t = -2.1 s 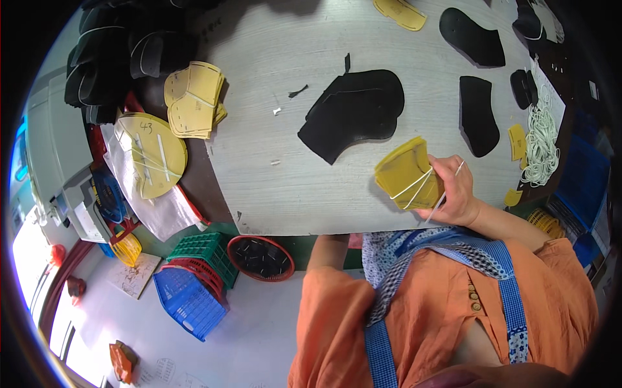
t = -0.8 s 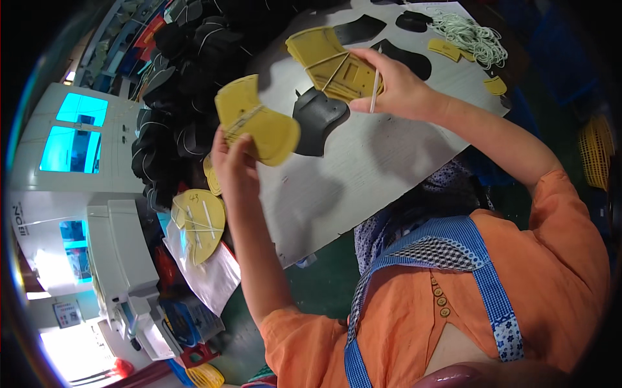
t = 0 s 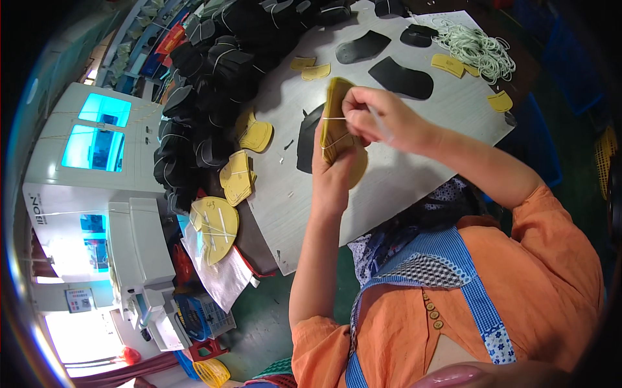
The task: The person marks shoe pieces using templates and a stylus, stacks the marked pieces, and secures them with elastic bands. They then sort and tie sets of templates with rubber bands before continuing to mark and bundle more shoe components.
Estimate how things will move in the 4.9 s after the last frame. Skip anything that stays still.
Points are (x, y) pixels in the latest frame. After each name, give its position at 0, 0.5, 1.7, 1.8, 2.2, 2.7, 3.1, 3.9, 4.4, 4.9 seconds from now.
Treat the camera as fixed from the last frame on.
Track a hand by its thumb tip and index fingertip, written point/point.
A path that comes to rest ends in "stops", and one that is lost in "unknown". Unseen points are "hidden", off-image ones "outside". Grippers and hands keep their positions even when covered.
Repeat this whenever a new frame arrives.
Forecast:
white stylus: (379, 121) (407, 68) hidden hidden (345, 44) (332, 76) (327, 62) (323, 119) (325, 54) (329, 93)
thick stack of yellow templates: (340, 131) (356, 148) (298, 85) (301, 85) (306, 85) (306, 82) (312, 84) (272, 104) (278, 108) (282, 91)
white rubber band: (333, 131) hidden (391, 35) stops
left hand: (352, 148)/(343, 120) (350, 164)/(357, 144) (291, 115)/(269, 86) (295, 120)/(271, 92) (295, 110)/(282, 95) (279, 108)/(275, 99) (253, 117)/(249, 108) (278, 111)/(281, 104) (278, 109)/(279, 102) (279, 102)/(282, 91)
right hand: (345, 123)/(352, 115) (360, 73)/(363, 80) (303, 68)/(304, 71) (308, 65)/(308, 70) (318, 42)/(319, 37) (320, 86)/(304, 79) (320, 80)/(317, 69) (307, 112)/(295, 103) (312, 56)/(302, 47) (319, 98)/(302, 94)

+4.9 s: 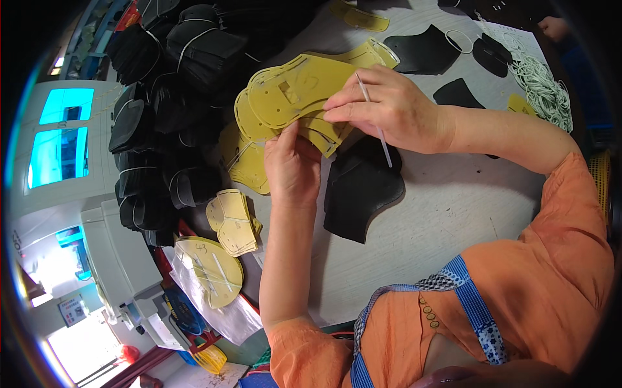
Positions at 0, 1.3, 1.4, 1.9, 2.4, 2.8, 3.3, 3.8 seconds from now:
white stylus: (374, 118) (390, 55) (390, 57) (384, 69) (338, 139) (368, 69) (441, 143) (494, 228)
thick stack of yellow templates: (296, 102) (305, 72) (303, 74) (291, 92) (268, 127) (281, 118) stops
yellow slotted template: hidden (362, 15) (362, 15) (362, 15) (362, 15) (341, 75) (414, 194) (465, 205)
black curved shoe piece: (363, 194) (363, 194) (363, 194) (363, 194) (363, 194) (363, 194) (357, 173) (351, 157)
left hand: (290, 118)/(293, 96) (324, 99)/(312, 93) (314, 108)/(302, 101) (287, 140)/(278, 126) (289, 149)/(282, 136) (272, 132)/(238, 113) (345, 201)/(356, 189) (337, 189)/(342, 175)
right hand: (355, 121)/(332, 115) (343, 58)/(329, 51) (345, 59)/(330, 52) (338, 70)/(324, 66) (312, 130)/(306, 116) (369, 77)/(346, 50) (423, 118)/(401, 120) (478, 224)/(479, 205)

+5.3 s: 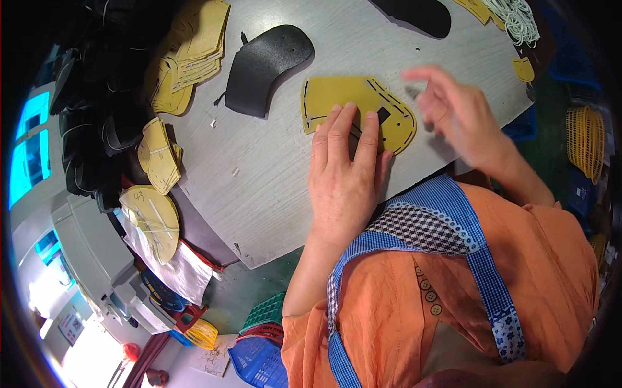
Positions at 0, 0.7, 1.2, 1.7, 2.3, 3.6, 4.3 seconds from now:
white stylus: hidden (325, 37) (442, 87) (427, 72) (404, 64) (476, 120) (429, 38)
yellow slotted template: (358, 112) (353, 112) (352, 112) (357, 114) (364, 111) (408, 110) (377, 99)
black curved shoe piece: (381, 115) (383, 114) (376, 117) (377, 118) hidden (501, 64) (501, 64)
black curved shoe piece: (264, 66) (264, 66) (264, 66) (264, 66) (264, 66) (264, 66) (398, 104)
left hand: (379, 153)/(374, 114) (383, 149)/(383, 120) (380, 153)/(355, 131) (380, 153)/(354, 112) (377, 152)/(379, 114) (401, 152)/(410, 123) (400, 136)/(386, 96)
right hand: (413, 103)/(409, 87) (310, 59)/(311, 55) (396, 121)/(397, 127) (393, 85)/(395, 80) (378, 84)/(380, 78) (443, 99)/(440, 88) (408, 45)/(395, 37)

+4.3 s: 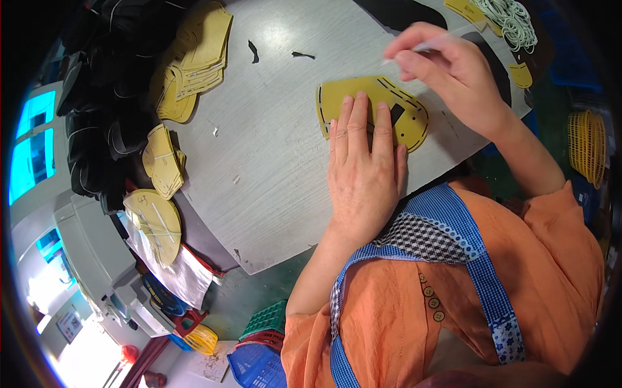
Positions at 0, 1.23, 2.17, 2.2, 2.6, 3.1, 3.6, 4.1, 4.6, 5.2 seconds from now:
white stylus: (423, 47) (415, 103) (465, 95) (472, 96) (508, 87) (461, 147) (464, 63) (440, 44) (371, 32) (436, 69)
yellow slotted template: (372, 110) (365, 105) (373, 108) (375, 107) (455, 68) (380, 125) (397, 90) (386, 89) (388, 94) (380, 89)
black curved shoe piece: (396, 113) (386, 121) (382, 116) (383, 116) (486, 49) stops
black curved shoe piece: (400, 13) (400, 13) (400, 13) (400, 13) (413, 6) (394, 72) (391, 86) (407, 89) (410, 95) (408, 86)
left hand: (397, 146)/(383, 106) (392, 150)/(362, 105) (378, 145)/(361, 102) (378, 142)/(360, 95) (395, 77)/(382, 27) (392, 136)/(366, 103) (377, 129)/(384, 102) (384, 129)/(392, 101) (381, 125)/(393, 101) (376, 118)/(386, 95)
right hand: (402, 55)/(390, 47) (390, 114)/(392, 107) (432, 107)/(428, 104) (432, 100)/(428, 96) (478, 76)/(483, 68) (441, 148)/(441, 119) (426, 65)/(426, 60) (413, 42)/(407, 26) (357, 44)/(360, 45) (405, 77)/(411, 73)

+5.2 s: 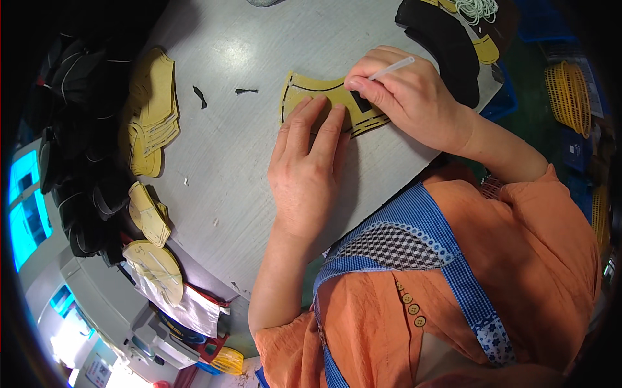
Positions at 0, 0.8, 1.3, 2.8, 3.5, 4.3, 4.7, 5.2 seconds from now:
white stylus: (387, 71) (394, 29) (389, 35) (358, 63) (336, 64) (264, 74) (285, 55) (315, 31)
yellow slotted template: (332, 105) (368, 36) (214, 95) (268, 112) (266, 110) (255, 117) (265, 113) (261, 116)
black curved shoe piece: (358, 100) (352, 47) (347, 16) stops
black curved shoe piece: hidden outside (281, 127) (277, 96) stops
left hand: (335, 136)/(340, 111) (286, 27)/(279, 2) (262, 139)/(203, 101) (335, 153)/(326, 121) (330, 154)/(322, 122) (332, 152)/(324, 125) (329, 151)/(321, 121) (317, 152)/(318, 121)
right hand: (354, 89)/(360, 82) (373, 41)/(373, 17) (313, 28)/(311, 23) (326, 55)/(308, 50) (297, 74)/(291, 68) (243, 103)/(254, 90) (259, 79)/(267, 83) (284, 66)/(295, 69)

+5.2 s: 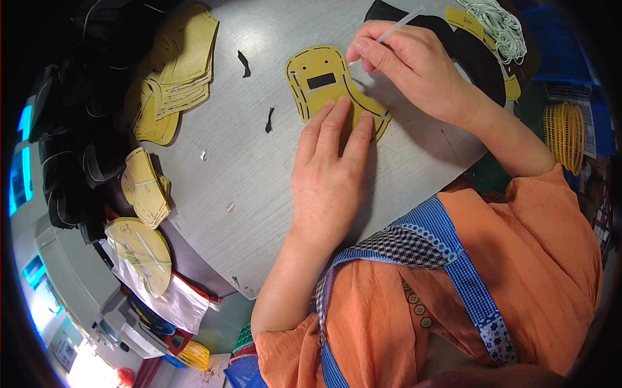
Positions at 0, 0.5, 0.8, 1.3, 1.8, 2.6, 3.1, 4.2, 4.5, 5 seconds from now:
white stylus: (389, 33) (423, 95) (420, 104) (507, 111) (484, 79) (470, 70) (503, 78) hidden hidden hidden
yellow slotted template: (332, 94) (340, 96) (350, 99) (368, 157) (368, 157) (368, 157) (368, 157) (368, 157) (242, 170) (322, 231)
black curved shoe piece: (486, 70) (486, 70) (486, 70) (486, 70) (476, 105) (461, 117) (487, 89) (497, 7) outside hidden
black curved shoe piece: (476, 56) (476, 56) (476, 56) (476, 56) (462, 77) (450, 99) (475, 76) (491, 2) outside hidden
black curved shoe piece: (408, 19) (408, 19) (408, 19) (408, 19) (408, 19) (408, 19) (427, 46) outside outside hidden
black curved shoe piece: (322, 81) (319, 80) (318, 83) (330, 103) (336, 123) (447, 80) (473, 67) outside outside hidden
left hand: (354, 147)/(364, 117) (349, 143)/(352, 111) (348, 143)/(350, 111) (298, 146)/(312, 96) (317, 126)/(319, 96) (452, 108)/(435, 67) (411, 60)/(432, 21) (287, 124)/(301, 83) (272, 173)/(262, 129) (338, 238)/(336, 201)
right hand: (353, 55)/(356, 61) (385, 115)/(389, 113) (391, 113)/(397, 106) (491, 77)/(488, 63) (464, 81)/(477, 49) (455, 89)/(464, 57) (486, 73)/(488, 43) outside unknown

